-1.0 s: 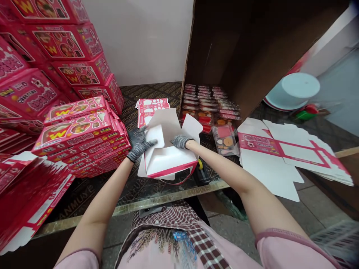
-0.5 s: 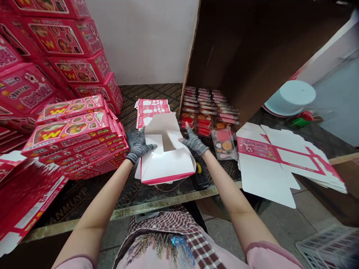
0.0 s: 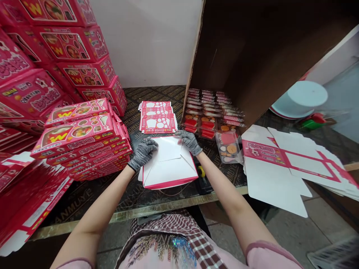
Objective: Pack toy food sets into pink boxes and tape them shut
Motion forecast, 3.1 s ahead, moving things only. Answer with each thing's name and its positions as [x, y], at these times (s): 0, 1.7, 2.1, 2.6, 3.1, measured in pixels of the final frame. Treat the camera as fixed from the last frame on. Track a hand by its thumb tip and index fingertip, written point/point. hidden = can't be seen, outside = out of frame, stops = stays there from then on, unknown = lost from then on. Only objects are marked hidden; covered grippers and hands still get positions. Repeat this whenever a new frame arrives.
pink display box with bear lid: [167, 161] [172, 140] [172, 148] [183, 147] [183, 147]
black tape dispenser with yellow core: [203, 178] [202, 173] [227, 163] [230, 171] [230, 171]
bunch of pink toy food boxes: [76, 136] [76, 136] [76, 136] [76, 136] [84, 138]
left hand: [154, 148]/[157, 148] [190, 173]/[186, 169] [193, 174]/[195, 171] [72, 153]/[70, 149] [57, 150]/[67, 152]
right hand: [176, 138]/[174, 140] [197, 185]/[203, 168] [227, 171]/[233, 161] [162, 145]/[157, 136] [111, 123]/[99, 131]

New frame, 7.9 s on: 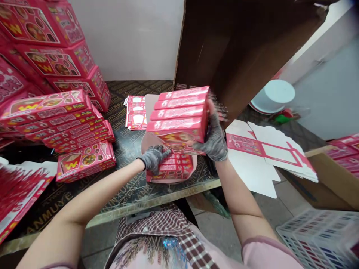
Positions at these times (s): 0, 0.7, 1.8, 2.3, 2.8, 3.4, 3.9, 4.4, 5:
pink display box with bear lid: [169, 163] [171, 170] [165, 168] [165, 171] [164, 169] [164, 167] [162, 167] [162, 164] [161, 155]
bunch of pink toy food boxes: [179, 118] [171, 152] [163, 155] hidden hidden hidden hidden hidden hidden
left hand: [157, 174]/[169, 153] [160, 185]/[161, 157] [143, 161]/[141, 154] [142, 152]/[143, 154] [149, 202]/[153, 190] [151, 197]/[154, 187] [154, 197]/[161, 191] [173, 185]/[186, 180] [181, 175]/[188, 171]
right hand: [191, 145]/[207, 102] [166, 165]/[156, 139] unknown

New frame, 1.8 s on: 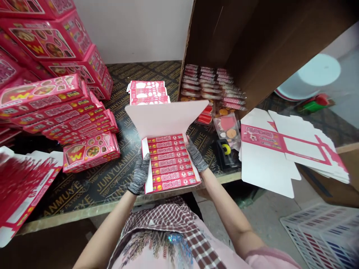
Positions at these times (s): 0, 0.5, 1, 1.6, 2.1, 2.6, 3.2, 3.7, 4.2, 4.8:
pink display box with bear lid: [170, 163] [169, 166] [168, 164] [169, 162] [167, 161] [166, 159] [165, 148] [165, 148] [169, 148] [168, 149]
left hand: [146, 156]/[144, 147] [144, 146]/[146, 147] [153, 198]/[157, 186] [155, 193]/[158, 183] [158, 193]/[165, 188] [178, 180]/[193, 176] [187, 170]/[195, 166] [187, 170]/[195, 166] [185, 169]/[186, 165] [185, 172]/[188, 167]

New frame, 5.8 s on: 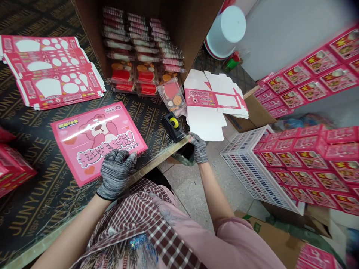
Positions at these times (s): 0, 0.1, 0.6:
left hand: [132, 156]/[134, 154] [132, 156]/[133, 155] [100, 175]/[100, 171]
right hand: [189, 137]/[187, 135] [185, 140]/[185, 141] [160, 160]/[156, 158]

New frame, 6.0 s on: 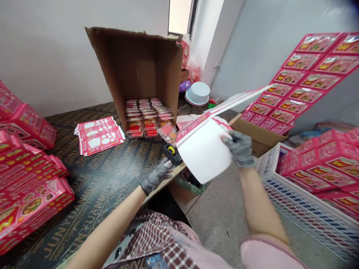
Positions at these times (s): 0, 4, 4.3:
pink and white folding display box: [210, 138] [135, 169] [135, 168]
left hand: [170, 161]/[173, 160] [123, 175]/[128, 173] [116, 165]/[108, 156]
right hand: [219, 136]/[222, 137] [131, 148]/[131, 139] [126, 146]/[127, 141]

